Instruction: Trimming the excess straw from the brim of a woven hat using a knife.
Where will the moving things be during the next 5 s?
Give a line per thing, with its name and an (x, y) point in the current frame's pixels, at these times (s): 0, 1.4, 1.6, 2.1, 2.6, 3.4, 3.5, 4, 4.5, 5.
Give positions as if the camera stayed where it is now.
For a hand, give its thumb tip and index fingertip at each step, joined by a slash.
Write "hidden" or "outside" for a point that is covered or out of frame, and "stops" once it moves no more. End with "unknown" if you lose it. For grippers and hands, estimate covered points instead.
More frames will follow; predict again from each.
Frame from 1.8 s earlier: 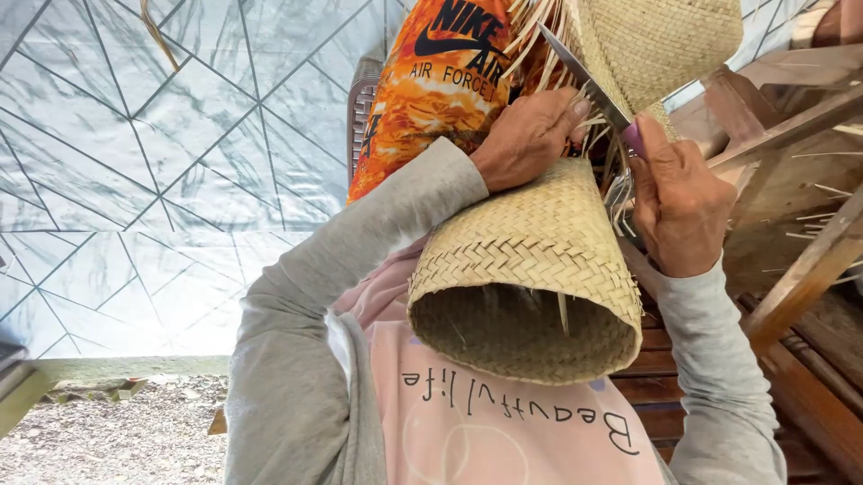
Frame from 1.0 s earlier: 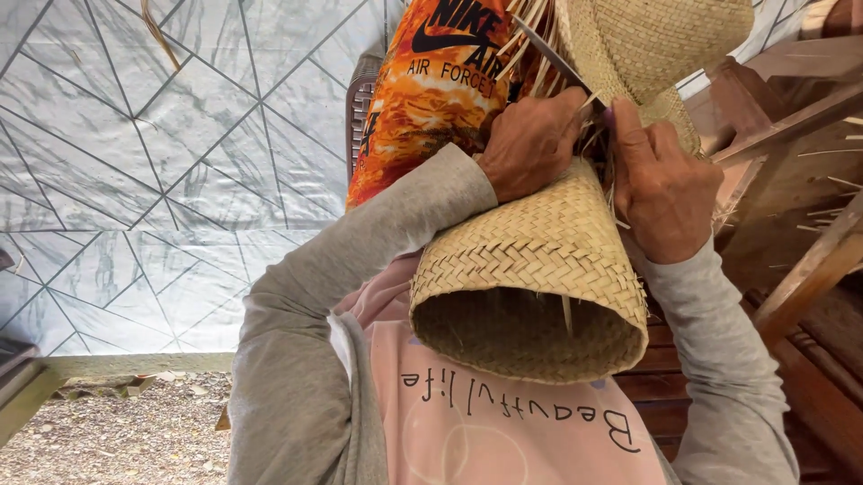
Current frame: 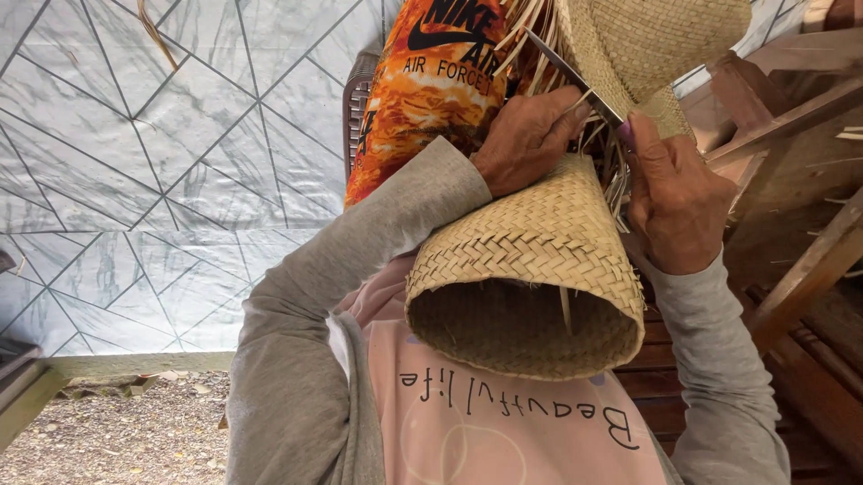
purple-handled knife: (599, 104) (563, 84) (589, 96) (601, 110) (568, 96) (597, 102) (605, 92) (614, 67) (621, 58) (622, 80)
woven straw hat: (650, 47) (642, 52) (650, 46) (650, 50) (646, 57) (665, 38) (665, 29) (661, 36) (676, 45) (665, 49)
bunch of straw trimmings: hidden (574, 109) (564, 105) (568, 107) (572, 112) (616, 398) (597, 368) hidden hidden hidden
left hand: (584, 109)/(569, 131) (569, 121)/(568, 121) (564, 116)/(565, 121) (569, 122)/(569, 124) (565, 123)/(567, 123) (574, 355)/(584, 364) (551, 344)/(558, 337) (602, 136)/(577, 136) (607, 160)/(590, 166) (596, 86)/(567, 97)
right hand: (639, 149)/(633, 110) (607, 130)/(604, 94) (618, 132)/(617, 105) (632, 150)/(634, 116) (618, 143)/(611, 105) (623, 134)/(627, 122) (627, 120)/(630, 117) (641, 115)/(639, 104) (635, 116)/(624, 100) (630, 127)/(632, 102)

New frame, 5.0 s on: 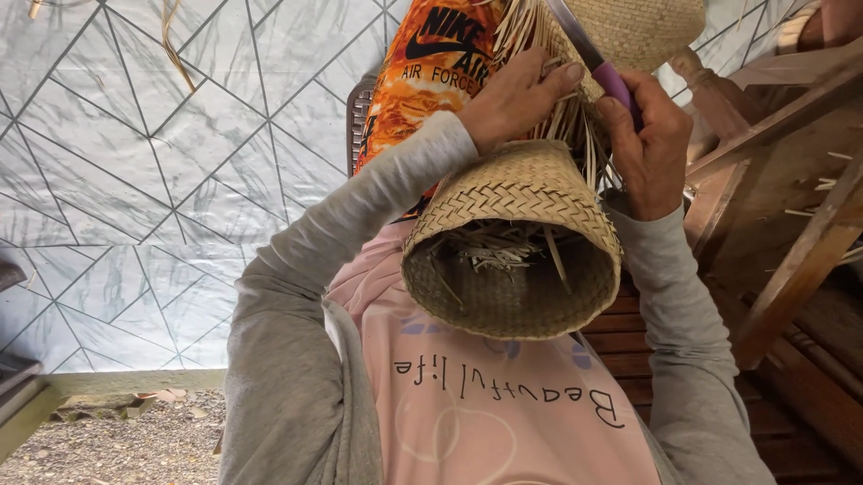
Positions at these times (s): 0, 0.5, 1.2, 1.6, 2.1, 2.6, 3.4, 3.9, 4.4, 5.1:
purple-handled knife: (592, 58) (582, 70) (578, 71) (577, 73) (572, 69) (578, 74) (548, 71) (581, 80) (558, 84) (530, 61)
woven straw hat: (628, 32) (619, 40) (625, 46) (622, 49) (610, 53) (618, 45) (607, 47) (617, 41) (606, 50) (616, 52)
bunch of straw trimmings: hidden hidden hidden hidden hidden hidden hidden (553, 83) (552, 91) (593, 65)
left hand: (571, 71)/(547, 86) (567, 55)/(554, 88) (551, 86)/(543, 100) (555, 84)/(538, 100) (553, 86)/(562, 83) (546, 82)/(544, 106) (543, 99)/(543, 103) (541, 86)/(537, 107) (552, 95)/(542, 112) (570, 91)/(572, 117)
right hand: (601, 100)/(603, 79) (589, 104)/(600, 81) (586, 105)/(595, 84) (597, 115)/(602, 72) (598, 108)/(596, 63) (599, 120)/(603, 71) (592, 116)/(578, 73) (607, 125)/(609, 82) (595, 129)/(590, 89) (578, 126)/(586, 109)

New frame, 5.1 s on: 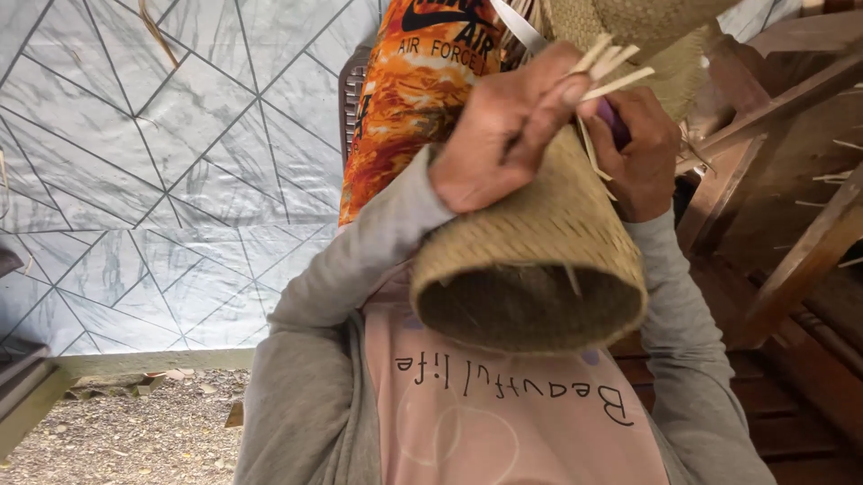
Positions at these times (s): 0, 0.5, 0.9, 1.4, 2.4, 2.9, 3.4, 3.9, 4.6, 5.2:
purple-handled knife: (537, 43) (566, 67) (616, 47) (621, 22) (599, 70) (587, 64) (561, 55) (584, 64) (558, 51) (571, 72)
woven straw hat: (634, 32) (636, 25) (648, 16) (652, 14) (642, 21) (639, 24) (633, 24) (637, 13) (633, 21) (635, 30)
left hand: (582, 97)/(583, 124) (542, 289)/(542, 283) (594, 56)/(577, 58) (609, 98)/(584, 107) (576, 80)/(568, 111) (572, 70)/(552, 97) (565, 86)/(551, 104) (561, 73)/(550, 108) (558, 79)/(553, 99) (558, 83)/(550, 99)
right hand: (588, 116)/(597, 97) (595, 105)/(600, 98) (619, 87)/(631, 81) (622, 68)/(618, 65) (611, 122)/(624, 76) (610, 120)/(613, 70) (595, 100)/(590, 58) (609, 119)/(615, 73) (599, 107)/(592, 61) (603, 123)/(605, 83)

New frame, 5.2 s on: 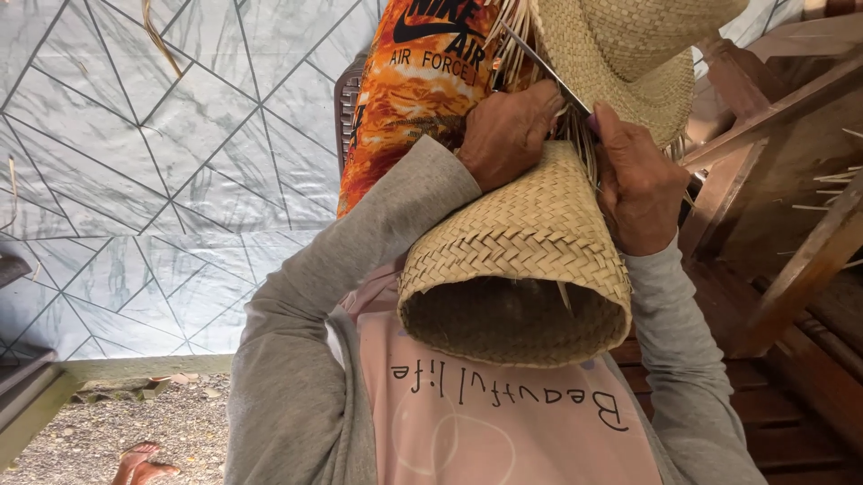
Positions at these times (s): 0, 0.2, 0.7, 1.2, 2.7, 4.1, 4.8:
purple-handled knife: (566, 90) (540, 80) (568, 90) (531, 86) (595, 35) (595, 82) (564, 68)
woven straw hat: (630, 48) (621, 49) (628, 44) (621, 55) (645, 18) (637, 10) (638, 2)
left hand: (554, 100)/(547, 114) (551, 111)/(549, 115) (543, 100)/(535, 121) (556, 116)/(574, 116) (633, 85)/(566, 123) (575, 72)/(574, 110) (572, 85)/(560, 118)
right hand: (599, 139)/(600, 102) (579, 138)/(580, 91) (603, 149)/(605, 103) (571, 147)/(575, 110) (620, 101)/(623, 94) (617, 137)/(627, 101) (597, 123)/(595, 84)

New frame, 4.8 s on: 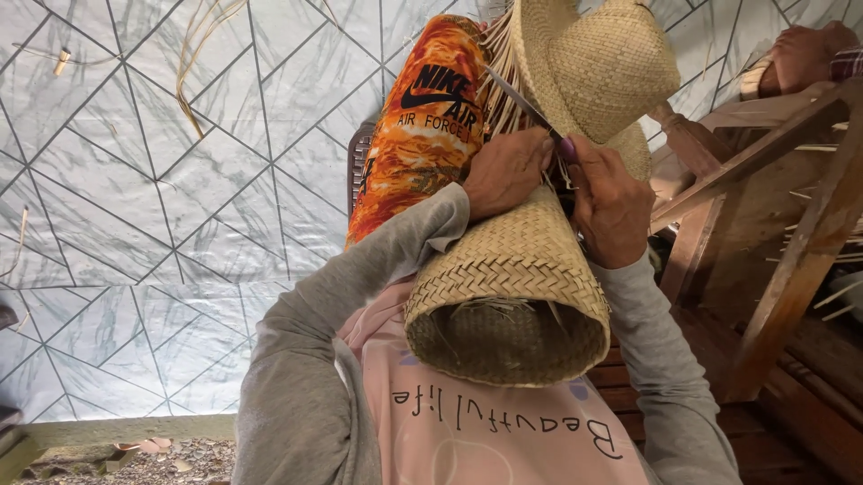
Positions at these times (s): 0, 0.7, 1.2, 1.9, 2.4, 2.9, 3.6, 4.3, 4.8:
purple-handled knife: (542, 121) (538, 126) (537, 133) (545, 138) (586, 99) (578, 99) (583, 137) (564, 133) (568, 140)
woven straw hat: (597, 74) (606, 74) (601, 74) (609, 78) (614, 74) (621, 81) (609, 92) stops
left hand: (549, 137)/(541, 164) (548, 142)/(539, 161) (541, 136)/(535, 154) (559, 318)/(552, 339) (581, 170)/(576, 187) (583, 168)/(576, 174) (550, 133)/(553, 156) (555, 138)/(548, 154) (542, 147)/(534, 162)
right hand: (572, 165)/(568, 134) (575, 173)/(571, 146) (571, 178)/(567, 148) (571, 174)/(575, 171) (607, 145)/(610, 150) (593, 145)/(598, 148) (595, 179)/(606, 148) (585, 174)/(588, 146) (589, 178)/(590, 152)

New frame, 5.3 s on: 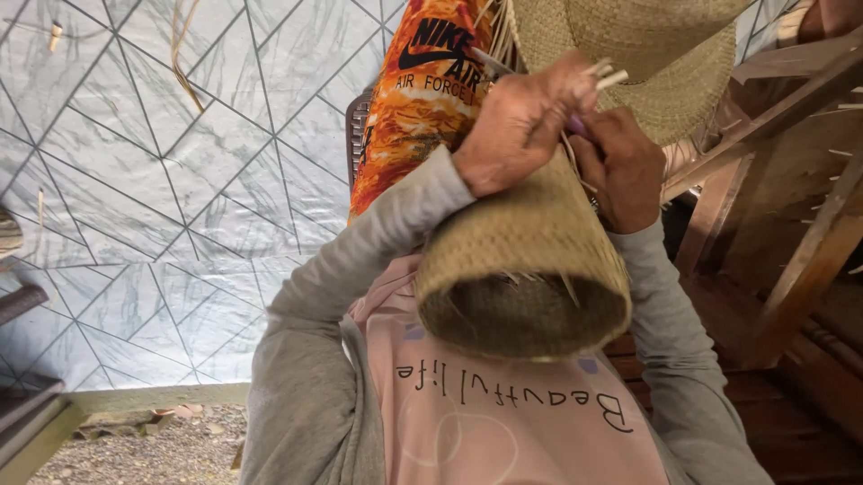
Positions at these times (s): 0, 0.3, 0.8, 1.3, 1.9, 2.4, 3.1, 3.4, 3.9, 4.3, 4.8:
purple-handled knife: (519, 79) (567, 87) (593, 61) (590, 45) (587, 48) (614, 41) (591, 84) (585, 79) (561, 82) (583, 94) (590, 101)
woven straw hat: (627, 48) (625, 33) (622, 23) (631, 26) (628, 22) (637, 26) (617, 32) stops
bunch of straw trimmings: (604, 74) (607, 274) hidden hidden hidden hidden hidden hidden hidden hidden hidden
left hand: (581, 91)/(587, 114) (573, 279)/(578, 284) (551, 198)/(605, 202) (603, 121)/(610, 108) (613, 77)/(603, 124) (582, 115)/(582, 122) (564, 88)/(558, 125) (570, 84)/(556, 120) (564, 114)/(563, 113) (552, 96)/(548, 124) (548, 98)/(549, 125)
right hand: (575, 139)/(580, 120) (596, 130)/(594, 115) (617, 102)/(617, 93) (607, 93)/(609, 80) (599, 102)/(603, 99) (614, 93)/(611, 83) (606, 136)/(614, 99) (608, 124)/(611, 93) (595, 125)/(587, 95) (605, 138)/(604, 106) (610, 141)/(611, 110)

